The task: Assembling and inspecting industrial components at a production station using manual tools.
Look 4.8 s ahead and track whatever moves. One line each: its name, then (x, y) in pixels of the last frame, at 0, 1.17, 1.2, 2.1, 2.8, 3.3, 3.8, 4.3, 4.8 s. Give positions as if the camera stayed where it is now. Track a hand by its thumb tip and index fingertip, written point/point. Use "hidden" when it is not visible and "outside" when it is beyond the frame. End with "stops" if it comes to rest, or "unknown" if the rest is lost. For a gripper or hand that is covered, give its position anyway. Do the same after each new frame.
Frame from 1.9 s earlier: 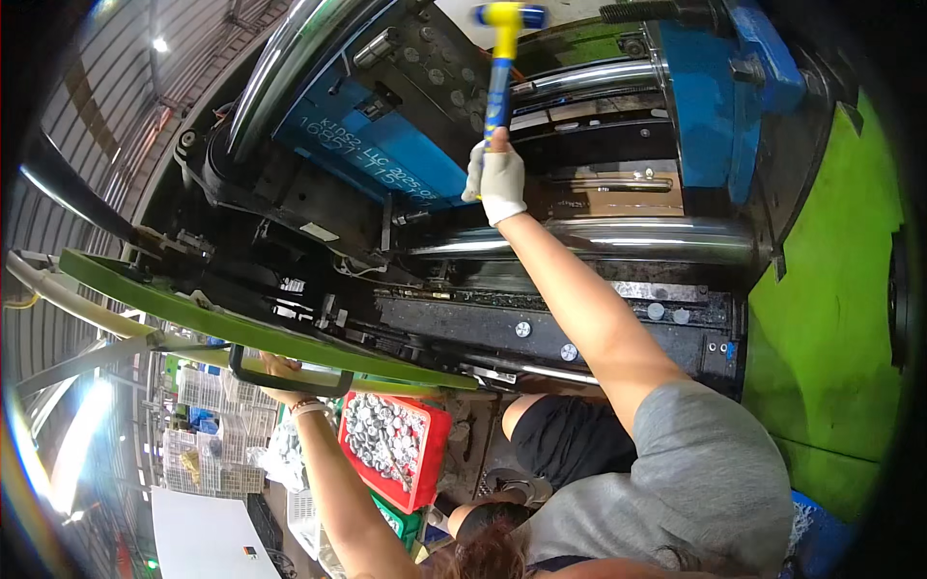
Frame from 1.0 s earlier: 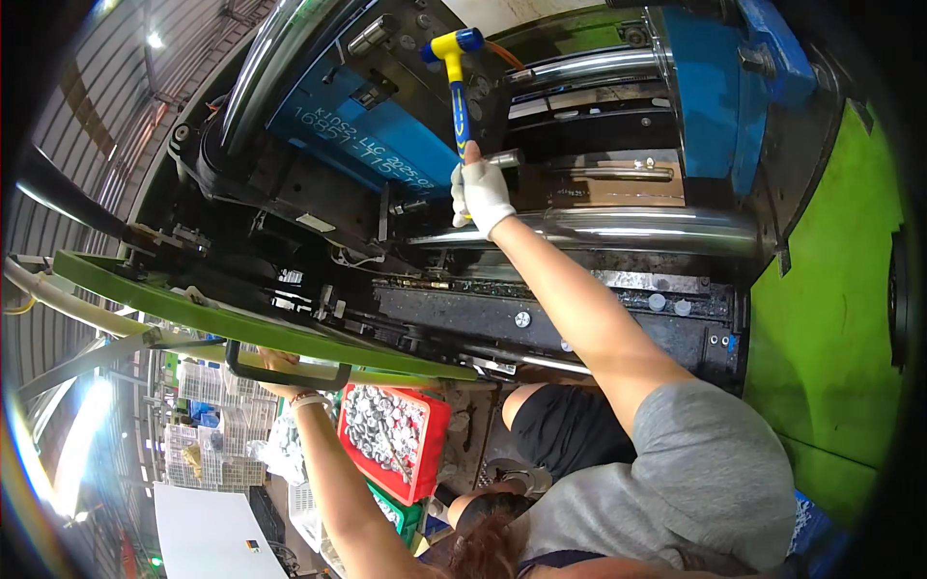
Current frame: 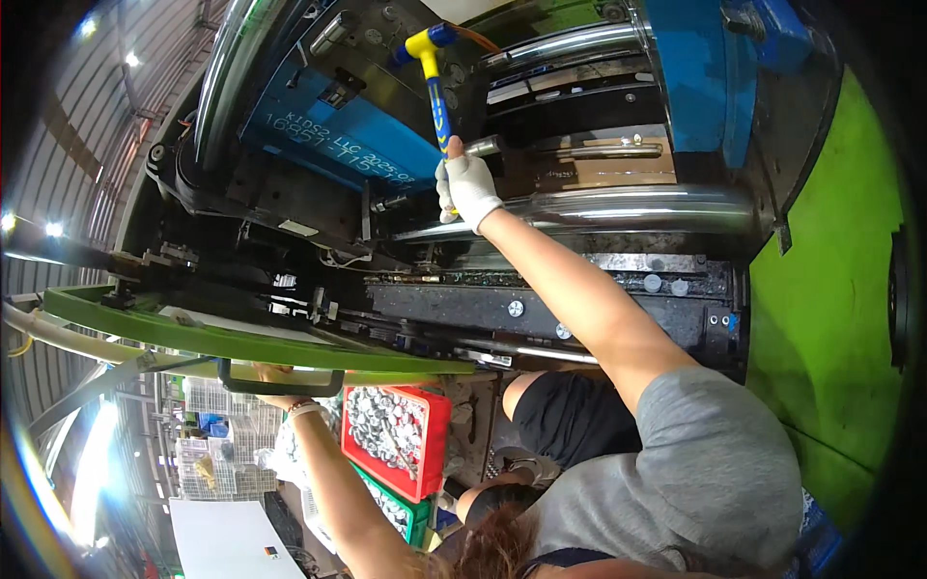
blue and yellow mallet: (439, 111) (489, 117) (499, 121) (470, 139) (492, 109) (436, 56) (434, 54) (451, 91) (456, 77)
left hand: (263, 354)/(260, 347) (260, 353)/(272, 365) stops
right hand: (456, 132)/(445, 174) (492, 145)/(465, 178) (497, 144)/(467, 175) (483, 162)/(465, 195) (501, 123)/(480, 155) (456, 68)/(449, 101) (442, 73)/(437, 107) (468, 98)/(454, 129) (469, 91)/(461, 124)

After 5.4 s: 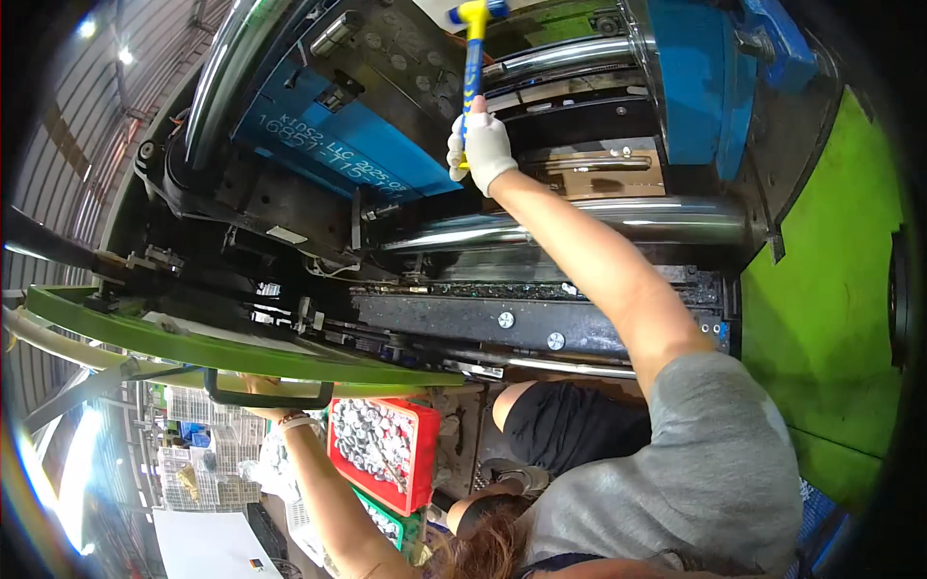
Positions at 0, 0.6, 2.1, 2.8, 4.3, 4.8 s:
blue and yellow mallet: (472, 80) (516, 83) (438, 411) outside (403, 483) (403, 483)
green sliding machine door: (253, 356) (252, 359) (218, 328) (528, 288) (528, 373) (528, 373)
left hand: (248, 366)/(257, 374) (252, 371)/(260, 374) (255, 386)/(290, 371) (692, 471)/(639, 442) (490, 485)/(488, 471) (504, 493)/(502, 473)
right hand: (478, 96)/(458, 126) (509, 103)/(479, 127) (507, 478)/(490, 491) outside (628, 346)/(636, 345) (674, 349)/(682, 345)

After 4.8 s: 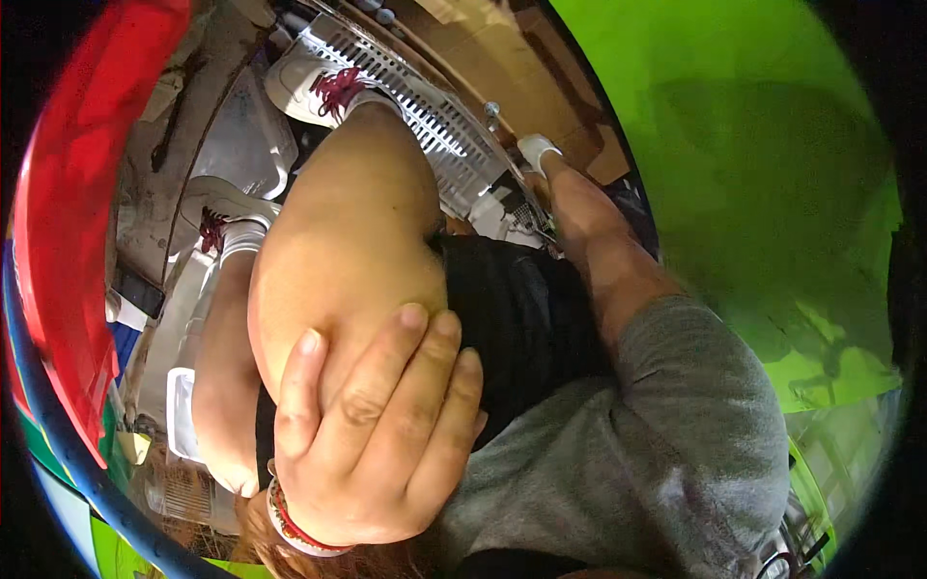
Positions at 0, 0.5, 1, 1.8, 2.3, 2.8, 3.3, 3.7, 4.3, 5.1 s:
bunch of grey plastic wheels: hidden (345, 8) (345, 8) outside (343, 5) hidden hidden hidden hidden hidden
grey plastic wheel: hidden hidden hidden hidden hidden (153, 203) hidden hidden hidden outside
left hand: (440, 418)/(447, 362) (463, 413)/(465, 370) (456, 418)/(474, 374) (470, 427)/(489, 372) (465, 429)/(481, 373) (427, 501)/(451, 540) unknown
right hand: (519, 147)/(524, 149) (466, 96)/(485, 96) (372, 22)/(393, 17) (385, 9)/(400, 3) outside (236, 202)/(215, 153) unknown

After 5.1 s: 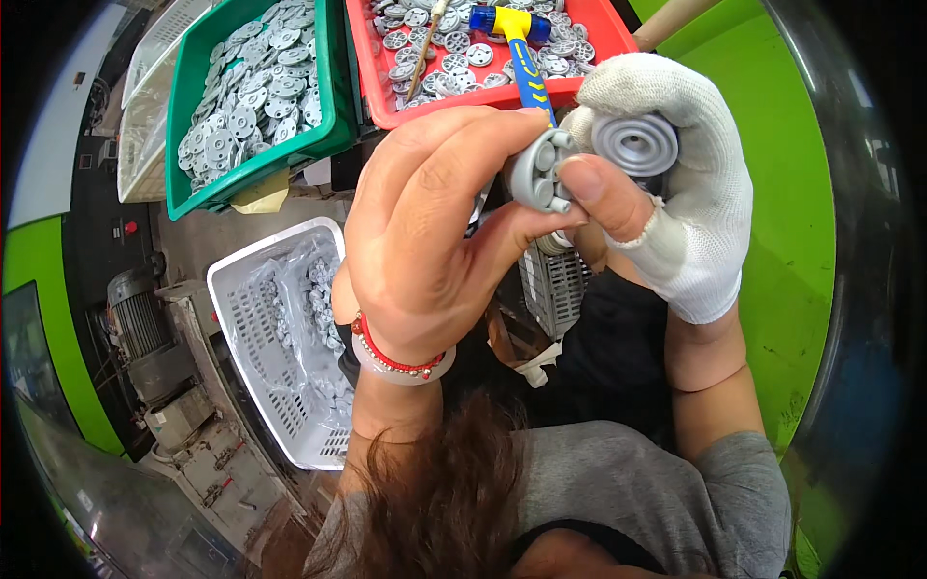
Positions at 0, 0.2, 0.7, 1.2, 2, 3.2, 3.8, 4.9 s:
bunch of grey plastic wheels: (633, 148) (638, 157) (639, 145) (681, 171) (630, 197) (673, 172) (673, 208) (681, 183)
grey plastic wheel: (543, 172) (543, 173) (497, 151) (570, 164) (558, 173) (577, 167) (515, 191) (542, 156)
left hand: (555, 208)/(521, 119) (552, 207)/(520, 117) (541, 207)/(487, 98) (555, 207)/(520, 84) (553, 206)/(539, 137) (565, 211)/(544, 133) (544, 213)/(509, 146) (544, 230)/(499, 104)
right hand: (575, 181)/(594, 89) (579, 182)/(592, 98) (612, 155)/(626, 74) (594, 197)/(654, 108) (597, 199)/(602, 110) (598, 198)/(646, 123) (591, 230)/(658, 134) (673, 198)/(652, 75)

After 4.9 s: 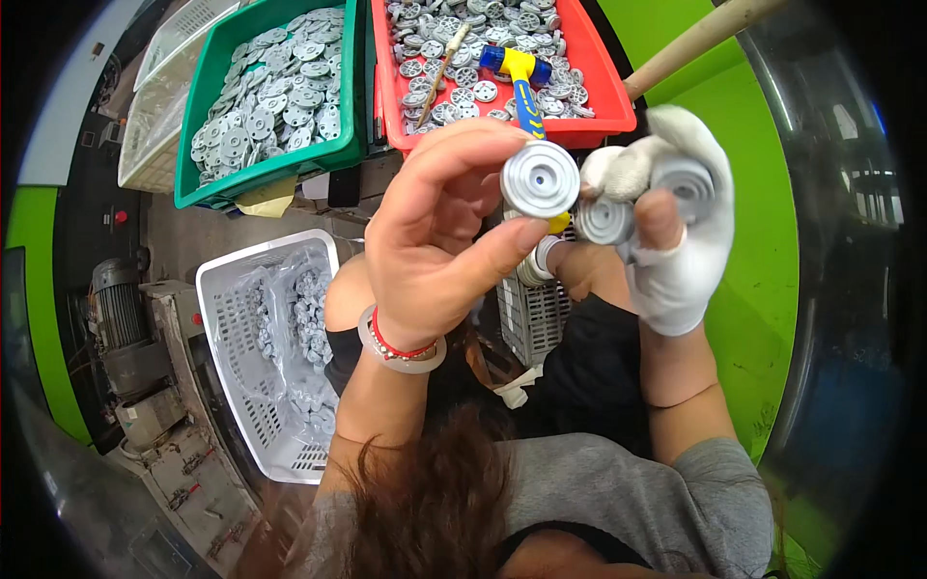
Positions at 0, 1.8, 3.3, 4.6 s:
bunch of grey plastic wheels: (647, 203) (622, 220) (592, 260) (316, 315)
grey plastic wheel: (540, 179) (485, 245) (473, 235) hidden
grey plastic wheel: hidden (563, 220) (541, 199) (320, 410)
left hand: (538, 238)/(511, 136) (584, 271)/(549, 173) (550, 230)/(522, 160) (325, 411)/(316, 403)
right hand: (640, 212)/(630, 120) (573, 228)/(582, 147) (598, 190)/(564, 178) (312, 318)/(315, 301)

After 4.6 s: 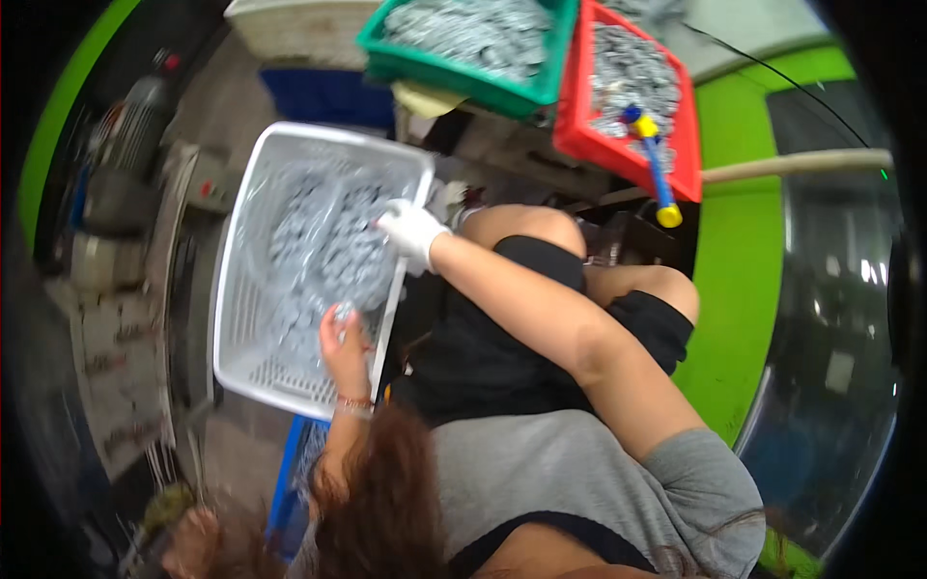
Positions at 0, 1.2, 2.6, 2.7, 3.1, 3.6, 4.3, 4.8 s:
grey plastic wheel: hidden hidden (473, 338) (483, 348) (489, 349) (495, 372) (497, 358) (454, 350)
grey plastic wheel: (343, 314) (422, 255) (481, 280) (489, 283) (490, 281) (540, 348) (551, 332) (508, 311)
thin metal rod tool: hidden hidden (575, 369) (566, 371) (559, 368) (511, 321) (574, 289) (603, 274)
left hand: (352, 316)/(339, 306) (432, 267)/(420, 243) (431, 275)/(514, 268) (438, 279)/(523, 273) (439, 280)/(526, 271) (525, 385)/(554, 302) (556, 360)/(543, 303) (525, 339)/(486, 283)
right hand: (383, 221)/(388, 210) (552, 92)/(570, 82) (577, 394)/(587, 366) (556, 385)/(558, 374) (546, 369)/(540, 362) (548, 375)/(559, 357) (575, 317)/(541, 317) (618, 282)/(588, 301)

